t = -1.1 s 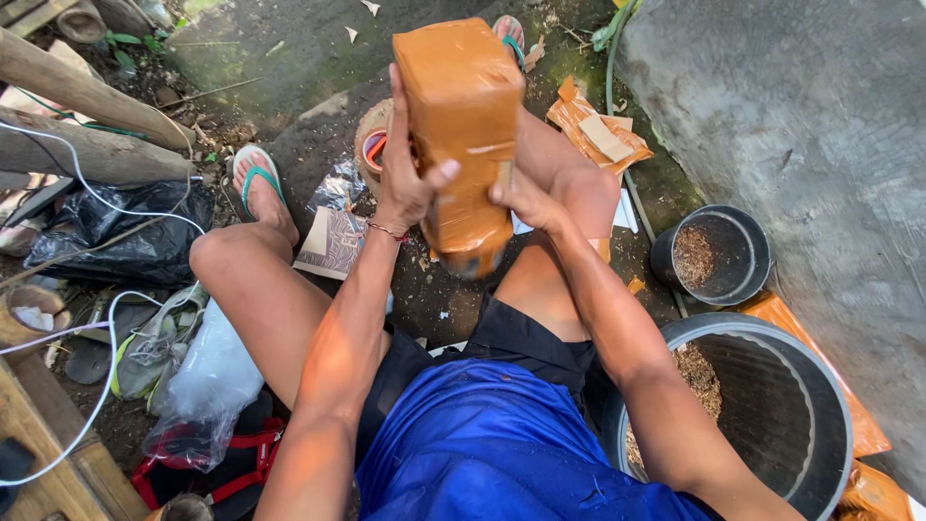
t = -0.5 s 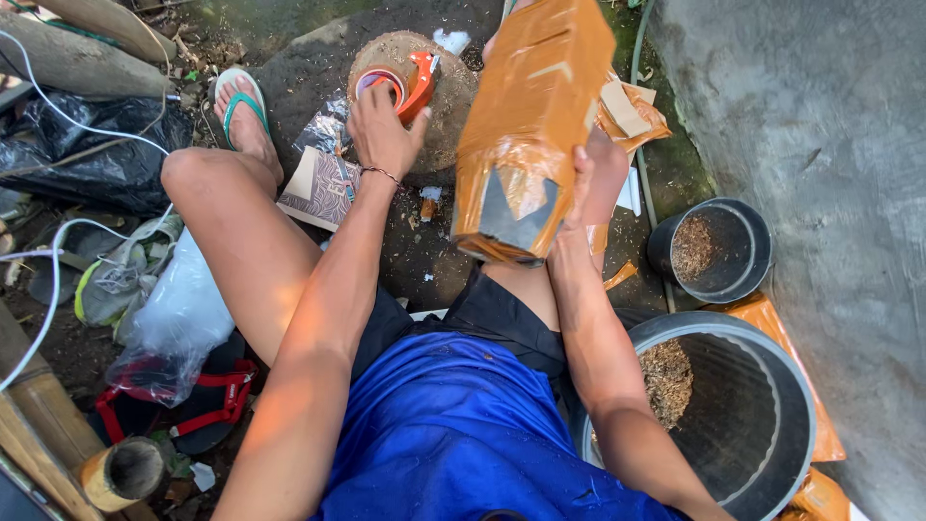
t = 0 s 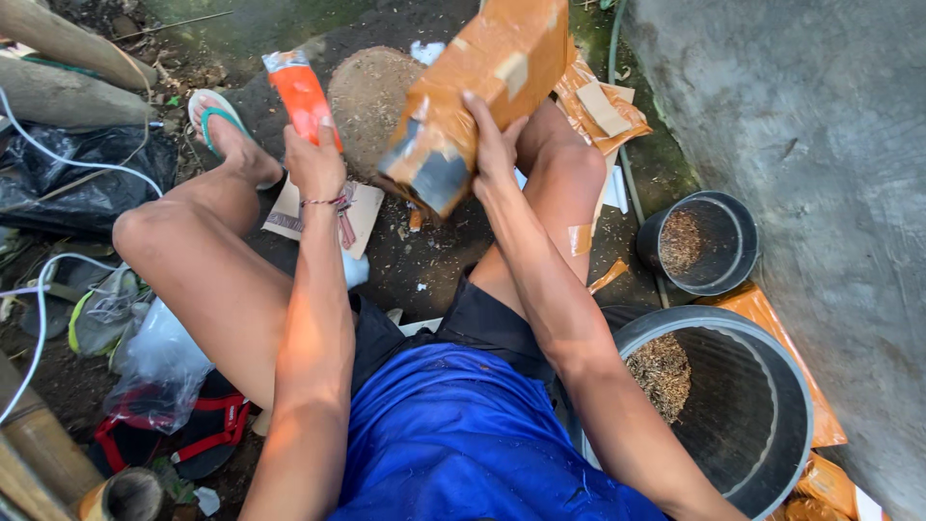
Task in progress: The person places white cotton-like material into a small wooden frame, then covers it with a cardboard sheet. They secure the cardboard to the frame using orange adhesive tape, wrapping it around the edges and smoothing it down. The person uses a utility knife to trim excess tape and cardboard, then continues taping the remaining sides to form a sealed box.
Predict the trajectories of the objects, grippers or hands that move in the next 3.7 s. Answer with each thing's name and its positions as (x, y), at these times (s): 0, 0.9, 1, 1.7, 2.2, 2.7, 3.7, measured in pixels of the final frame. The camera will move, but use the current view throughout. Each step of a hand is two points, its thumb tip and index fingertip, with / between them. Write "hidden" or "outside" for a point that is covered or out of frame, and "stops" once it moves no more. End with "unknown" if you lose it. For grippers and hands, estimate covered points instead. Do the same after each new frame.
orange tape-wrapped cardboard box: (480, 94) (385, 66) (387, 69) (387, 69) (396, 63) (369, 46) (434, 43)
orange-red tape dispenser: (304, 104) (297, 214) (300, 213) (308, 210) (304, 195) (356, 200) (352, 15)
left hand: (330, 110)/(309, 115) (309, 229)/(314, 219) (312, 230)/(316, 220) (323, 228)/(323, 218) (316, 227)/(321, 214) (342, 237)/(336, 227) (347, 23)/(356, 63)
right hand: (465, 92)/(517, 105) (428, 95)/(427, 90) (444, 105)/(442, 100) (459, 126)/(453, 144) (361, 162)/(367, 90) (370, 123)/(356, 128) outside

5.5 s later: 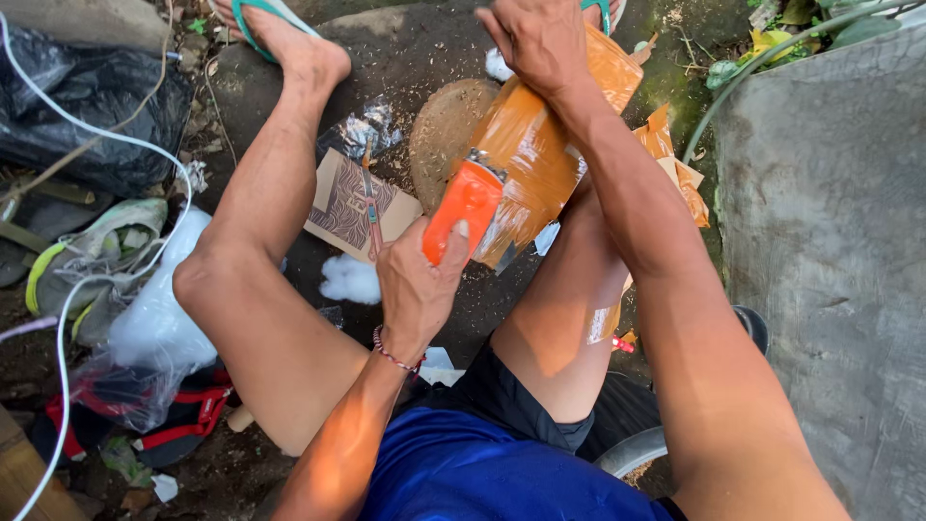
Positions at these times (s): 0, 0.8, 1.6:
orange-red tape dispenser: (464, 210) (451, 246) (415, 315)
left hand: (464, 225)/(443, 246) (450, 258)/(438, 273) (401, 319)/(409, 333)
right hand: (482, 19)/(511, 33) (441, 97)/(471, 106) (433, 120)/(484, 114)

